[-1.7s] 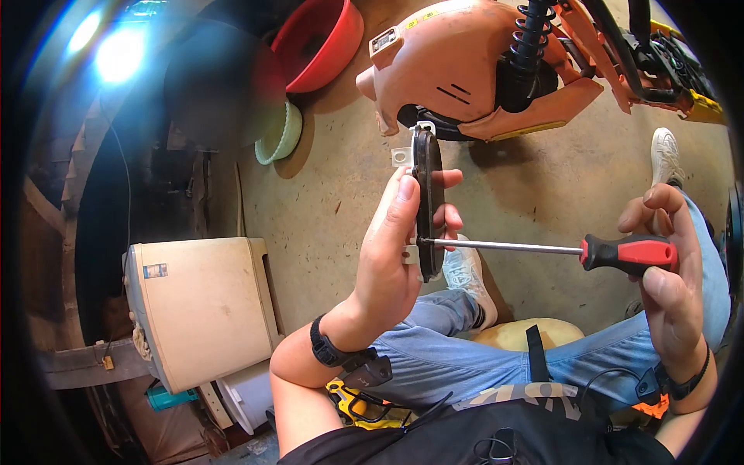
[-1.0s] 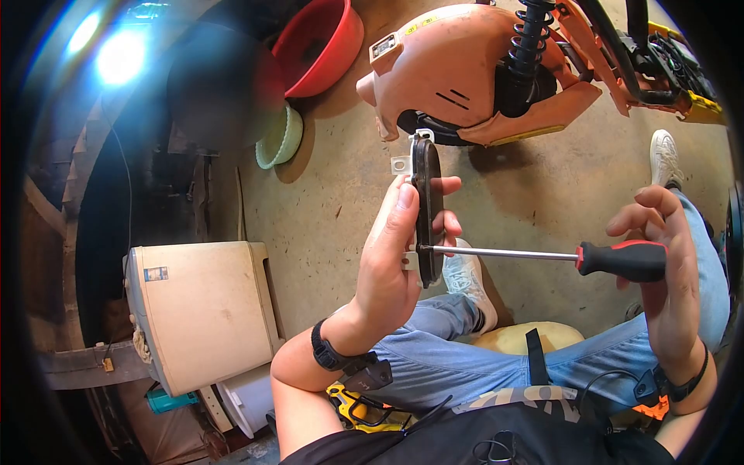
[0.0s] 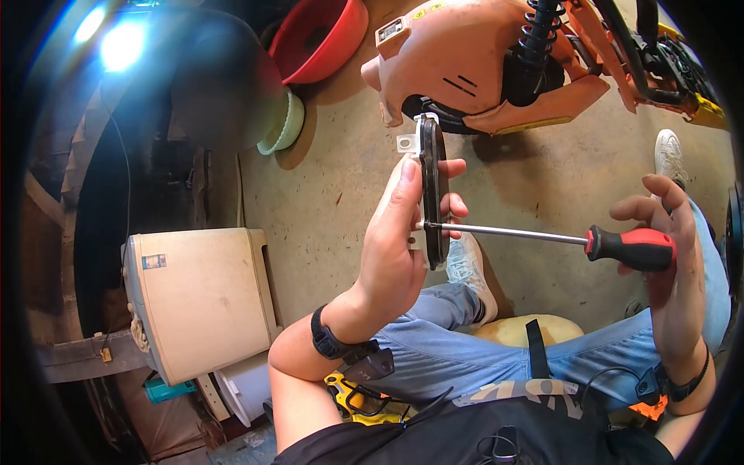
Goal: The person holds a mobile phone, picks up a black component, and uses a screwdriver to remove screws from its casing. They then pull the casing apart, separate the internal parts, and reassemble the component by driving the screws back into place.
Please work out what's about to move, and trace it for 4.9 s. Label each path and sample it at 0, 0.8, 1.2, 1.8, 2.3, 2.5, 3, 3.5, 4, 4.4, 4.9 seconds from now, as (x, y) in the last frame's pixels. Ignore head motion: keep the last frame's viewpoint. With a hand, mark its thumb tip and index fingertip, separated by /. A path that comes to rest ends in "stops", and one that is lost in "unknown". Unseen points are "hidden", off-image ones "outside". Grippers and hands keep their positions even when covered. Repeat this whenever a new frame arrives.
red and black screwdriver: (574, 241) (576, 245) (580, 255) (581, 254) (580, 252) (580, 248) (578, 245) (582, 244) (580, 247) (588, 240) (582, 245)
left hand: (397, 160)/(453, 163) (401, 162)/(459, 167) (392, 175)/(442, 165) (397, 182)/(436, 159) (396, 181)/(437, 158) (394, 175)/(442, 160) (392, 166)/(446, 160) (395, 167)/(452, 162) (402, 167)/(450, 160) (407, 168)/(445, 154) (414, 172)/(451, 161)
right hand: (679, 221)/(648, 174) (669, 243)/(647, 185) (674, 222)/(643, 191) (666, 222)/(642, 190) (664, 226)/(638, 198) (680, 236)/(652, 183) (679, 243)/(650, 184) (679, 241)/(657, 182) (668, 263)/(648, 189) (678, 267)/(656, 190) (675, 269)/(653, 194)

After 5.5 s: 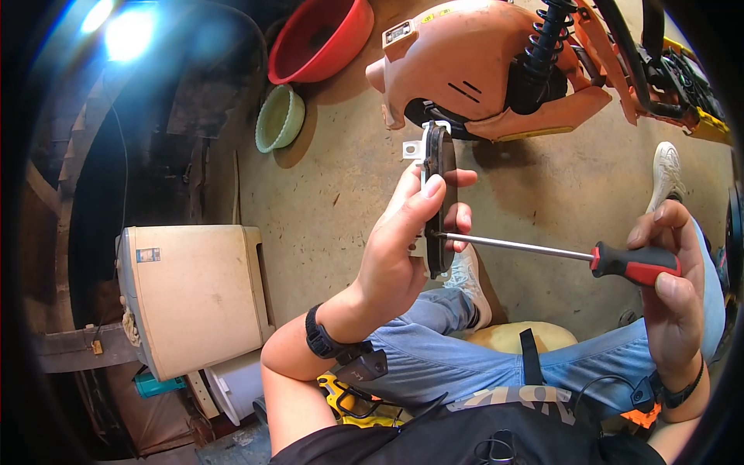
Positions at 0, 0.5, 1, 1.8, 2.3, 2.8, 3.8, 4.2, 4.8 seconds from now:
red and black screwdriver: (581, 256) (580, 256) (583, 241) (580, 252) (578, 256) (580, 253) stops
right hand: (670, 280)/(651, 208) (672, 273)/(651, 204) (672, 264)/(660, 191) (675, 248)/(648, 201) (669, 242)/(645, 197) (671, 257)/(648, 196) (677, 249)/(656, 194) (671, 257)/(650, 201) (673, 247)/(654, 195)

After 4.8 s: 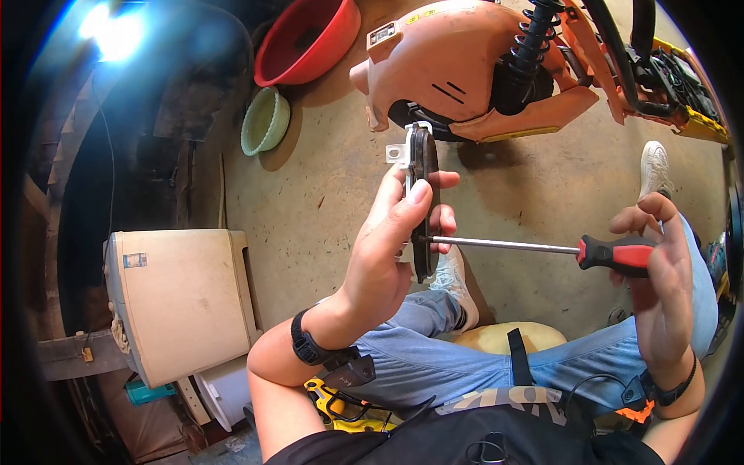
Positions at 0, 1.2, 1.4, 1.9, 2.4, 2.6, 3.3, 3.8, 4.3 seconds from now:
black oval display unit with metal bracket: (429, 206) (456, 230) (469, 246) (453, 280) (444, 285) (459, 275) (463, 269) (429, 208) (421, 213)
red and black screwdriver: (566, 250) (582, 304) (564, 341) (508, 355) (484, 341) (480, 339) (473, 332) (474, 321) (478, 316)
left hand: (414, 179)/(445, 174) (432, 193)/(464, 177) (449, 212)/(474, 185) (414, 274)/(453, 198) (403, 277)/(438, 209) (418, 255)/(445, 205) (431, 251)/(442, 205) (436, 237)/(437, 198) (425, 244)/(433, 198)
right hand: (662, 247)/(643, 194) (612, 288)/(600, 248) (516, 321)/(535, 318) (470, 314)/(472, 330) (457, 303)/(449, 321) (452, 306)/(448, 318) (451, 307)/(441, 311) (448, 298)/(445, 300) (452, 294)/(449, 297)

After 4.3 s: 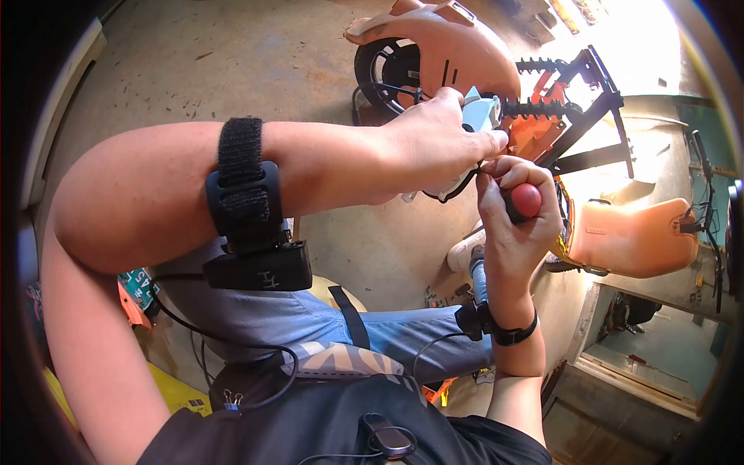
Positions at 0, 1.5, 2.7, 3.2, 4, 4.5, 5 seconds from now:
black oval display unit with metal bracket: (478, 119) (462, 111) (478, 104) (482, 96) (493, 85) (489, 76) (495, 80)
red and black screwdriver: (523, 202) (399, 183) (544, 277) (546, 246) (561, 196) (543, 207) (540, 206)
left hand: (504, 138)/(465, 118) (487, 71)/(472, 99) (503, 62)/(513, 102) (494, 51)/(499, 95) (503, 40)/(502, 75) (508, 35)/(498, 56) (514, 43)/(502, 60)
right hand: (484, 182)/(502, 180) (388, 188)/(394, 186) (554, 396)/(581, 397) (599, 235)/(566, 226) (590, 235)/(585, 220) (567, 245)/(569, 226) (568, 244)/(566, 224)

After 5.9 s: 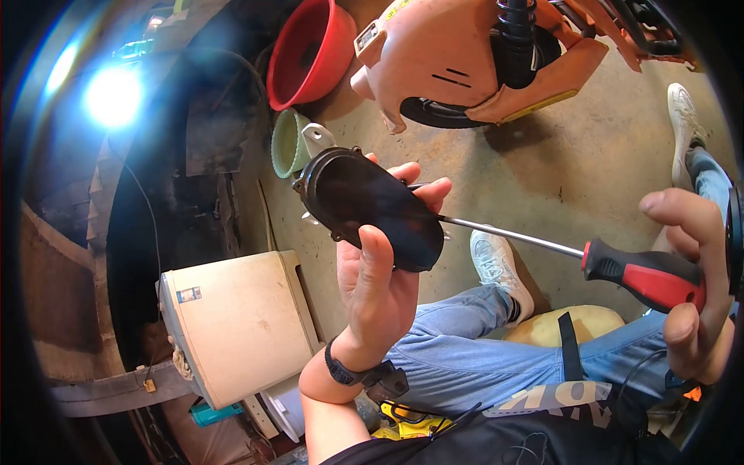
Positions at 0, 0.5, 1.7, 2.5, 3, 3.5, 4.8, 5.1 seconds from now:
black oval display unit with metal bracket: (371, 209) (390, 204) (403, 200) (406, 200) stops
left hand: (357, 236)/(370, 160) (371, 216)/(394, 157) (391, 205)/(424, 171) (407, 207)/(424, 174) (404, 204)/(413, 161) (421, 213)/(430, 171) (443, 223)/(412, 157) (444, 225)/(413, 157)
right hand: (682, 325)/(668, 215) (613, 360)/(665, 232) (656, 360)/(687, 211) (656, 339)/(694, 211) (647, 387)/(685, 186) (656, 345)/(690, 194) (646, 332)/(668, 194) (646, 326)/(674, 192)

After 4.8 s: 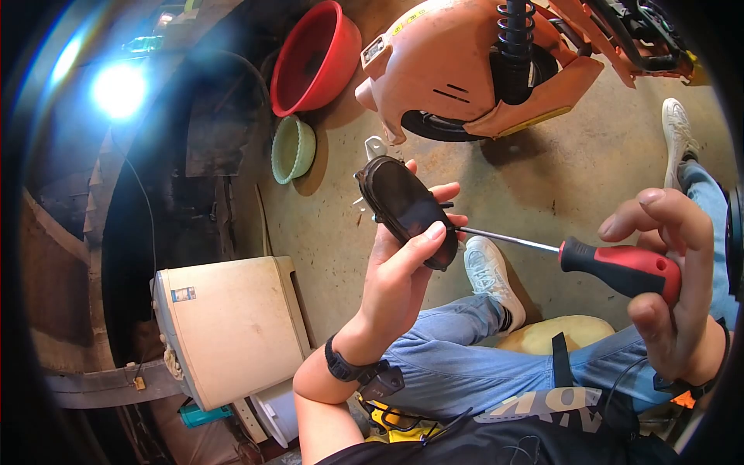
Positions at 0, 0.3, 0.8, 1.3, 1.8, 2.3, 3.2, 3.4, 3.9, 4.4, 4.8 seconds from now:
right hand: (629, 326)/(645, 198) (628, 319)/(649, 194) (630, 335)/(647, 189) (649, 304)/(649, 187) (632, 296)/(645, 192) (633, 282)/(646, 195) (619, 293)/(653, 201) (627, 270)/(648, 178) (622, 319)/(661, 197) (635, 343)/(672, 173) (632, 332)/(677, 172)

